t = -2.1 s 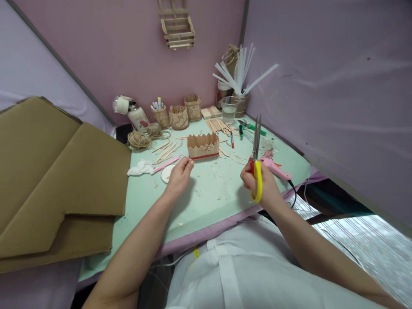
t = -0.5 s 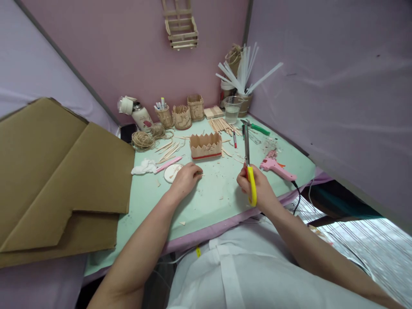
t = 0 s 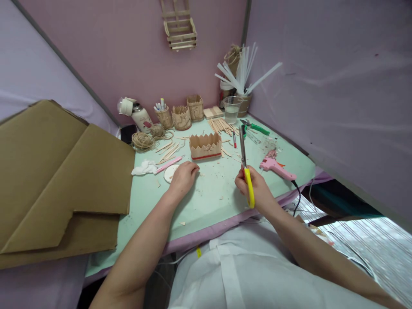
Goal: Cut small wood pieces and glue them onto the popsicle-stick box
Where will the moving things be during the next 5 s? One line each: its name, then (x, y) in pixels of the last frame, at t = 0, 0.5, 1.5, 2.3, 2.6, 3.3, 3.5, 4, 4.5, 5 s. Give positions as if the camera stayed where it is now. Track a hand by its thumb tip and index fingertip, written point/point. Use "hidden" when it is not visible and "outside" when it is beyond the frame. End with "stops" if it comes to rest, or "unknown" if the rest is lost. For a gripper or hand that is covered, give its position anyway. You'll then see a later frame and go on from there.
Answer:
scissors with red and yellow handles: (245, 167) (244, 168) (249, 164) (237, 172) (234, 170) (235, 195) (241, 202) (252, 211) (249, 207) (250, 205)
small wood piece: hidden hidden hidden (204, 169) (212, 177) (215, 179) (222, 185) (233, 195) (226, 194) (227, 193)
left hand: (197, 169)/(200, 171) (195, 168)/(199, 169) (216, 159)/(218, 161) (207, 166)/(205, 169) (213, 177)/(212, 176) (215, 180)/(214, 179) (222, 185)/(222, 184) (234, 195)/(233, 195) (231, 195)/(227, 192) (230, 195)/(227, 191)
right hand: (237, 179)/(241, 179) (236, 180)/(241, 179) (237, 175)/(245, 174) (228, 184)/(236, 184) (225, 184)/(233, 182) (231, 210)/(240, 200) (236, 215)/(246, 208) (250, 222)/(259, 222) (248, 221)/(258, 214) (249, 216)/(259, 213)

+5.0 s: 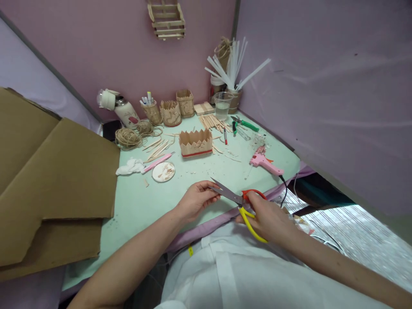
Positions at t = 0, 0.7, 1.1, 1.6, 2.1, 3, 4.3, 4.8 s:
left hand: (221, 193)/(218, 189) (222, 191)/(220, 189) (220, 191)/(218, 185) (218, 192)/(216, 182) (218, 193)/(217, 182) (221, 189)/(218, 187) (217, 195)/(215, 179) (221, 193)/(216, 180)
right hand: (240, 212)/(249, 208) (240, 210)/(248, 211) (238, 213)/(247, 206) (237, 214)/(243, 204) (235, 217)/(244, 209) (238, 210)/(248, 210) (239, 221)/(247, 215) (239, 213)/(248, 212)

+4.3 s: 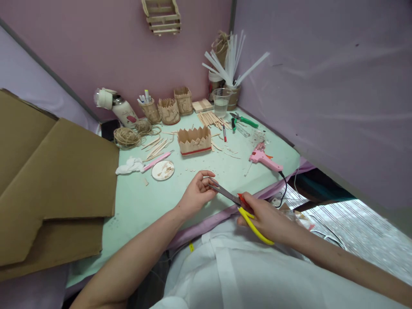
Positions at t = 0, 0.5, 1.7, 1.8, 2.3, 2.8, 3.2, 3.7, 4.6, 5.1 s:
scissors with red and yellow handles: (239, 203) (241, 199) (236, 178) (236, 182) (237, 192) (237, 192) (238, 192) (234, 191) stops
left hand: (216, 192)/(214, 177) (220, 190)/(215, 178) (218, 183)/(218, 184) (216, 183)/(217, 182) (212, 186)/(215, 185) (212, 187)/(216, 185) (216, 185)/(218, 186) (212, 183)/(215, 180) stops
right hand: (239, 218)/(246, 211) (239, 209)/(248, 209) (225, 195)/(236, 186) (232, 199)/(243, 189) (237, 205)/(245, 195) (236, 205)/(245, 195) (237, 200)/(247, 197) (232, 204)/(241, 194) (228, 204)/(236, 195) (233, 202)/(239, 200)

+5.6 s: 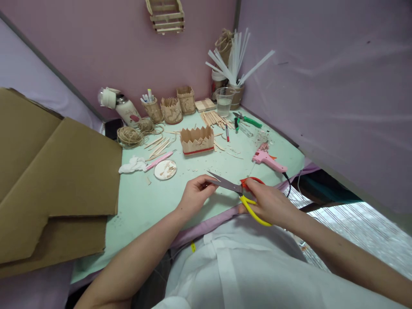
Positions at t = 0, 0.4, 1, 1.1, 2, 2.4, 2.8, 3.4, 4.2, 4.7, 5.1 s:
scissors with red and yellow handles: (240, 191) (241, 192) (242, 192) (243, 191) (237, 174) (236, 176) (234, 179) (230, 183) stops
small wood piece: (216, 184) (213, 186) (216, 186) (218, 185) (221, 186) (222, 188) (222, 189) (207, 174) stops
left hand: (217, 185)/(219, 184) (215, 188)/(219, 186) (218, 187)/(219, 187) (219, 186)/(219, 187) (222, 187)/(222, 187) (221, 187)/(221, 192) (223, 192)/(221, 194) (208, 176)/(208, 176) (208, 178)/(209, 176) stops
right hand: (239, 203)/(246, 193) (240, 204)/(247, 194) (241, 202)/(250, 197) (241, 200)/(251, 198) (222, 185)/(227, 180) (222, 188)/(230, 183) (222, 191)/(234, 186) (223, 199)/(234, 188) (224, 200)/(235, 188) (228, 199)/(235, 187) (229, 196)/(238, 189)

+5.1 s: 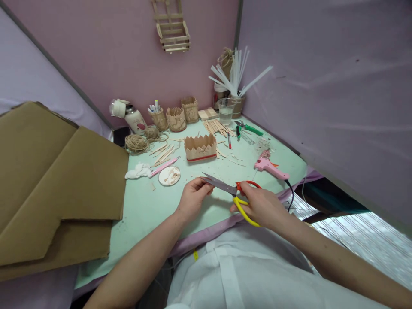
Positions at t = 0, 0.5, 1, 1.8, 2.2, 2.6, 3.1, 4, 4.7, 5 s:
scissors with red and yellow handles: (234, 192) (236, 192) (237, 192) (235, 175) (233, 180) (233, 179) (231, 182) (227, 190) (230, 186) (243, 179)
small wood piece: (211, 184) (210, 186) (210, 187) (217, 187) (218, 189) (218, 190) (213, 182) (206, 182) (211, 181) (220, 192)
left hand: (213, 185)/(214, 184) (212, 188)/(214, 186) (211, 189)/(214, 187) (219, 191)/(218, 193) (219, 192)/(218, 191) (220, 192)/(218, 192) (213, 183)/(212, 184) (208, 182)/(205, 180) (211, 181)/(211, 182) (221, 192)/(220, 194)
right hand: (232, 202)/(240, 195) (235, 205)/(242, 193) (235, 206)/(244, 193) (225, 191)/(223, 182) (223, 193)/(228, 188) (223, 192)/(228, 185) (223, 197)/(232, 188) (223, 206)/(231, 193) (226, 197)/(238, 195) (226, 191)/(232, 185)

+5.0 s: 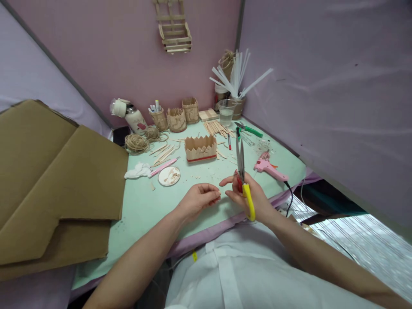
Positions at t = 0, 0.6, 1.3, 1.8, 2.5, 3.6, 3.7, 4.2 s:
scissors with red and yellow handles: (243, 180) (239, 181) (232, 190) (235, 190) (235, 190) (240, 179) (242, 177) (239, 181)
small wood piece: (220, 192) (219, 191) (209, 186) (210, 186) (209, 187) (214, 185) (216, 188) (220, 190)
left hand: (222, 193)/(220, 195) (220, 190)/(218, 191) (210, 189)/(210, 184) (211, 188)/(213, 185) (210, 190)/(213, 184) (216, 186)/(214, 188) (218, 188)/(217, 191) (221, 189)/(222, 192)
right hand: (226, 192)/(233, 186) (224, 194)/(233, 188) (231, 201)/(240, 193) (233, 197)/(242, 194) (234, 201)/(243, 192) (231, 191)/(242, 189) (227, 190)/(235, 185) (221, 191)/(230, 186)

